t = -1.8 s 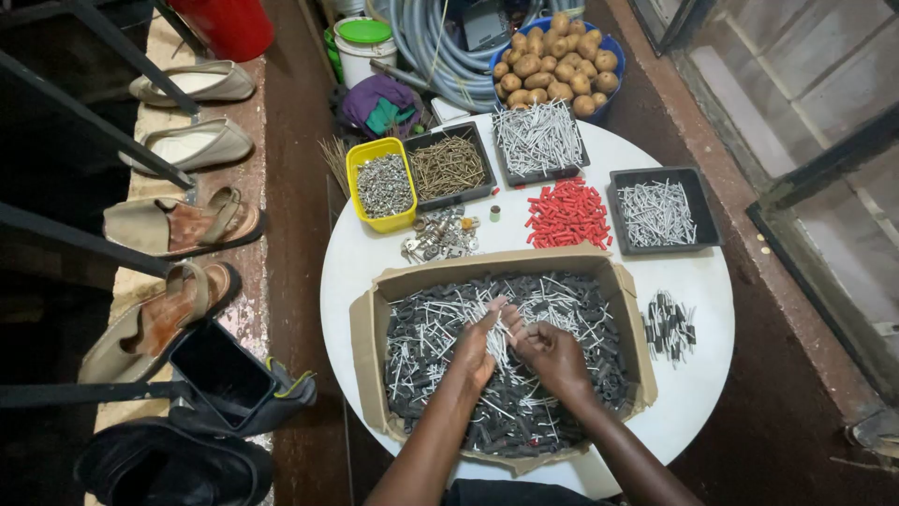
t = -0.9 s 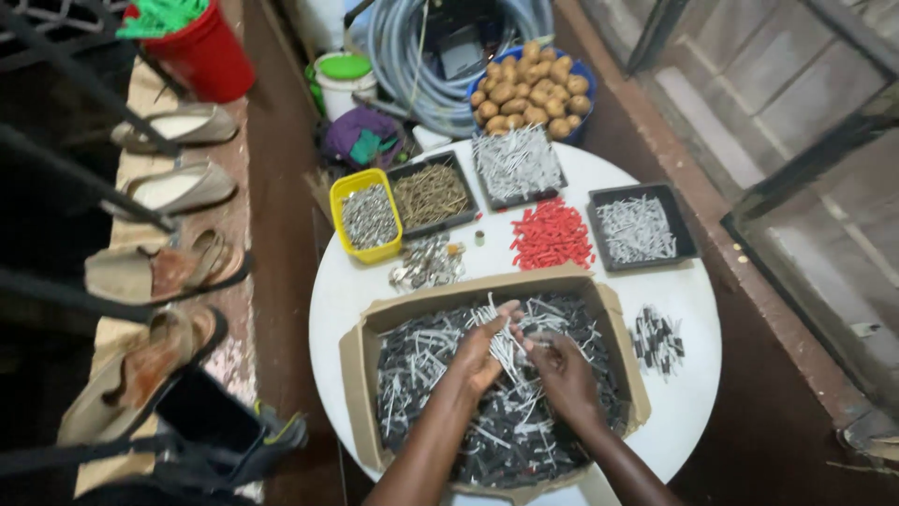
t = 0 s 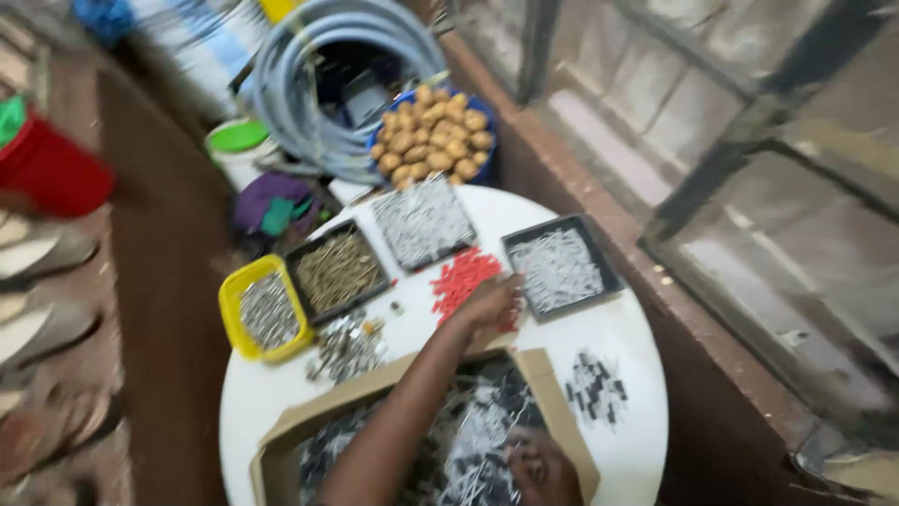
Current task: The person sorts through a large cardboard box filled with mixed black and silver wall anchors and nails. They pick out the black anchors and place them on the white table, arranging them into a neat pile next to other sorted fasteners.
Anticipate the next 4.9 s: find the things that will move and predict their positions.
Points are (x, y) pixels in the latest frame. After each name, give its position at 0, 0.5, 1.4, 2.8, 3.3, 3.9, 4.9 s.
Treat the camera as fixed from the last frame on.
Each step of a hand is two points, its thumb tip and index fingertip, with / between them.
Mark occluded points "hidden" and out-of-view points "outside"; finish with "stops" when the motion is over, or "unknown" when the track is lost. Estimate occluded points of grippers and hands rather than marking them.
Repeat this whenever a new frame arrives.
left hand: (522, 272)/(524, 288) outside/(366, 494) (330, 499)/(346, 498) outside outside/(366, 504) outside/(383, 493) outside/(377, 500)
right hand: (510, 450)/(511, 434) (490, 421)/(479, 406) (445, 460)/(453, 449) (459, 475)/(463, 457) (482, 486)/(478, 457) outside/(413, 503) (585, 388)/(594, 382)

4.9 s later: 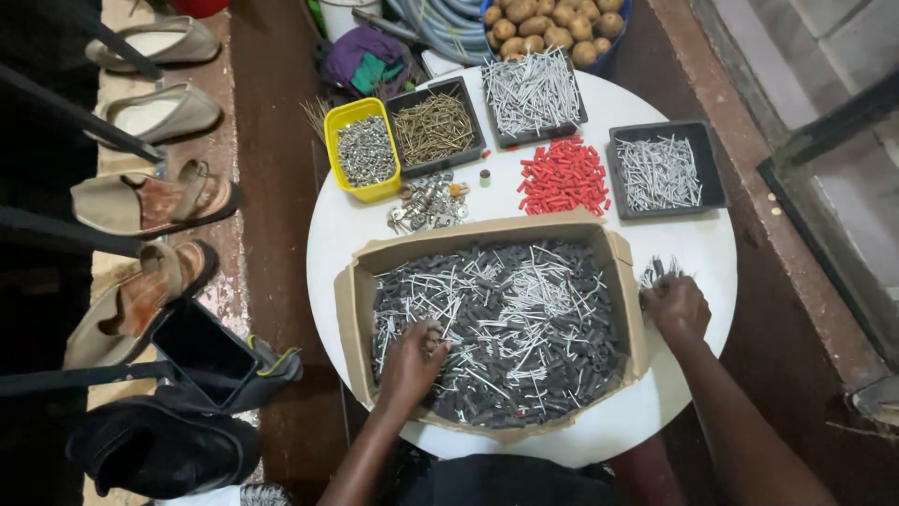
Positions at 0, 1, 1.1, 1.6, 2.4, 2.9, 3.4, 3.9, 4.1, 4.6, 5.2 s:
bundle of silver nails: hidden hidden hidden hidden hidden hidden hidden (500, 334) (475, 349) (456, 347) (447, 339)
left hand: (448, 346)/(441, 328) (491, 399)/(491, 358) (483, 389)/(484, 357) (458, 385)/(452, 373) (430, 369)/(427, 367) (454, 354)/(448, 334) (473, 345)/(476, 330) (492, 328)/(504, 331) (475, 318)/(486, 317) (450, 317)/(461, 322) (440, 314)/(456, 321)
right hand: (645, 294)/(655, 292) (544, 360)/(543, 340) (549, 362)/(546, 345) (531, 390)/(528, 365) (515, 395)/(524, 389) (510, 371)/(506, 371) (513, 357)/(510, 353) (503, 337)/(496, 332) (476, 359)/(471, 334) (532, 293)/(551, 282) (534, 306)/(551, 294)

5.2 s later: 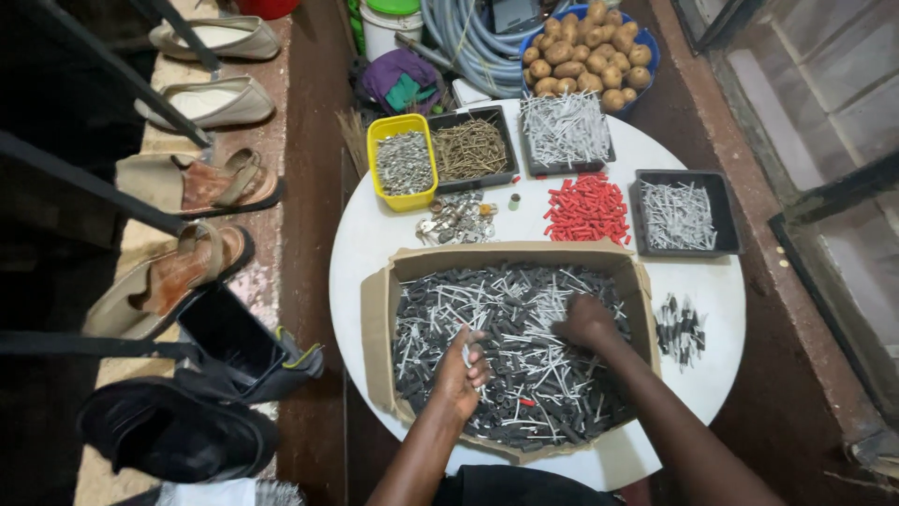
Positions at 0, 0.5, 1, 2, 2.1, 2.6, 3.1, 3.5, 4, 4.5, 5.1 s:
bundle of silver nails: (469, 351) (464, 353) (467, 354) (503, 348) (523, 342) (529, 335) (488, 343) (481, 362) (465, 377) (496, 356) (495, 364)
left hand: (465, 327)/(480, 335) (460, 327)/(475, 336) (463, 327)/(480, 336) (507, 312)/(524, 314) (526, 306)/(543, 309) (525, 297)/(550, 310) (466, 303)/(506, 334) (487, 323)/(497, 347) (482, 340)/(498, 335) (524, 322)/(502, 322) (523, 335)/(499, 335)
right hand: (553, 329)/(569, 320) (550, 327)/(571, 320) (547, 330)/(562, 320) (578, 313)/(586, 313) (567, 317)/(572, 313) (553, 328)/(553, 313) (547, 340)/(553, 319) (571, 324)/(560, 323) (547, 334)/(545, 332) (543, 349)/(532, 353) (530, 352)/(521, 353)

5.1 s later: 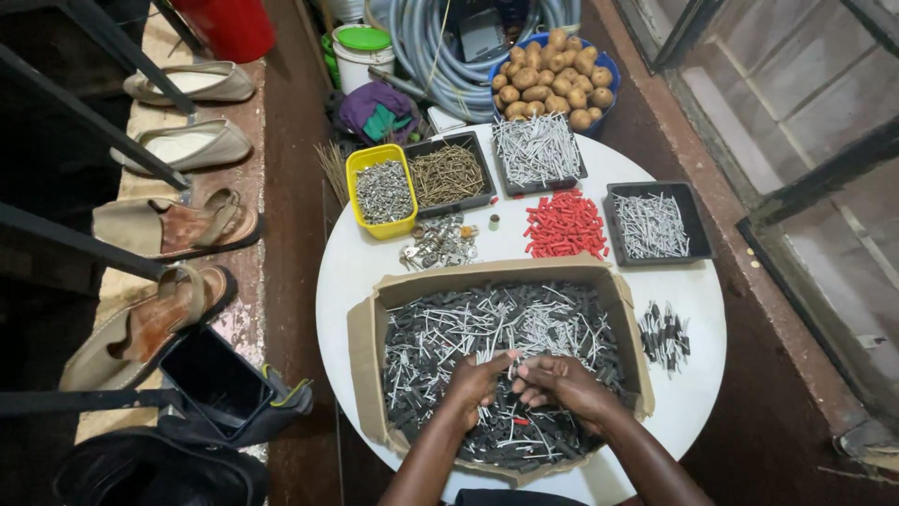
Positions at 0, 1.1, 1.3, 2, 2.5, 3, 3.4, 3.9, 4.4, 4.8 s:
bundle of silver nails: (489, 385) (510, 409) (523, 377) (642, 236) (656, 225) (656, 225) hidden hidden hidden hidden
left hand: (514, 354)/(491, 355) (527, 370)/(537, 379) (546, 342)/(551, 344) (716, 247)/(662, 216) (507, 328)/(493, 314) (483, 378)/(462, 345) (472, 396)/(455, 382) (439, 400)/(439, 384) (438, 403)/(431, 393) (433, 386)/(430, 372)
right hand: (522, 371)/(513, 373) (513, 347)/(496, 350) (560, 330)/(544, 326) (644, 239)/(625, 234) (676, 230)/(677, 231) (629, 258)/(624, 252) (544, 383)/(542, 354) (564, 393)/(564, 370) (573, 388)/(574, 367) (499, 380)/(494, 367)

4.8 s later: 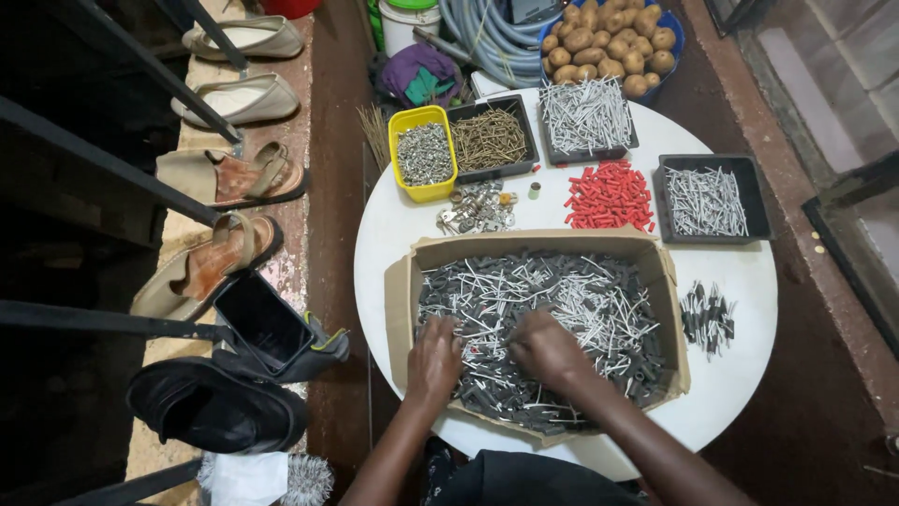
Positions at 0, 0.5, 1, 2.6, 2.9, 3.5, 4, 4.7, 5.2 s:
large cardboard box of mixed fasteners: (537, 337) (537, 337) (537, 337) (508, 337) (494, 340) (490, 296) (483, 314) (442, 333) (468, 363)
left hand: (460, 345)/(457, 331) (515, 343)/(517, 344) (550, 364)/(553, 378) (474, 412)/(447, 428) (444, 424)/(437, 416) unknown
right hand: (525, 344)/(521, 332) (520, 352)/(520, 353) (544, 340)/(546, 357) (697, 320)/(699, 316) (719, 332)/(717, 331) (629, 309)/(638, 287) (613, 346)/(609, 325) (553, 437)/(561, 391) (541, 453)/(536, 393)

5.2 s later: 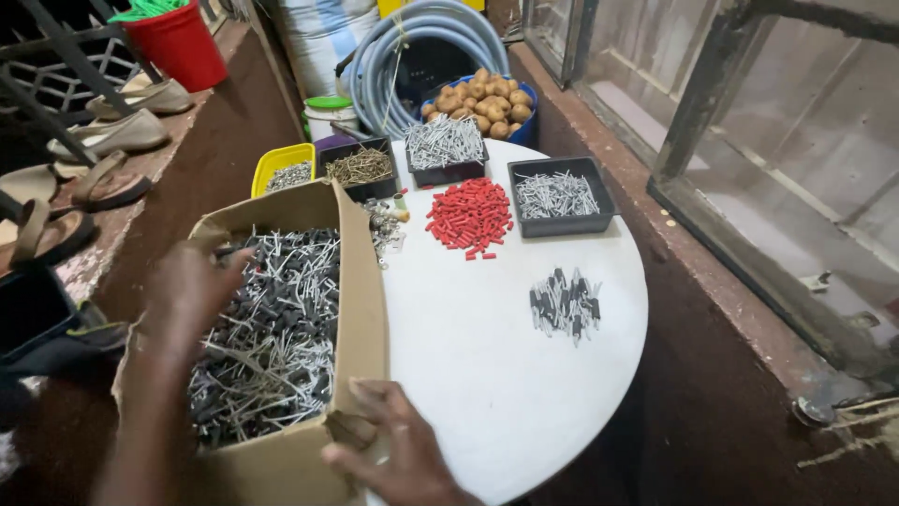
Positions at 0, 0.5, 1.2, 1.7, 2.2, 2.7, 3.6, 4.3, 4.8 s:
small pile of black-sleeved nails: (565, 304) (547, 302) (464, 354) (465, 351) (459, 342) (442, 343) (435, 366) stops
single silver nail: hidden hidden hidden hidden hidden hidden (580, 310) (522, 344) (490, 348)
left hand: (253, 254)/(229, 246) (531, 282)/(529, 270) (433, 347)/(425, 321) (401, 377)/(400, 360) (420, 358)/(404, 348) (447, 349)/(426, 323) (503, 410)/(508, 440) (456, 371)/(441, 350) (466, 366)/(463, 362)
right hand: (334, 444)/(358, 384) (556, 275)/(553, 269) (477, 326)/(474, 306) (498, 330)/(495, 315) (454, 362)/(451, 331) (461, 339)/(456, 327) (577, 310)/(574, 303) (514, 346)/(494, 335) (464, 348)/(458, 353)

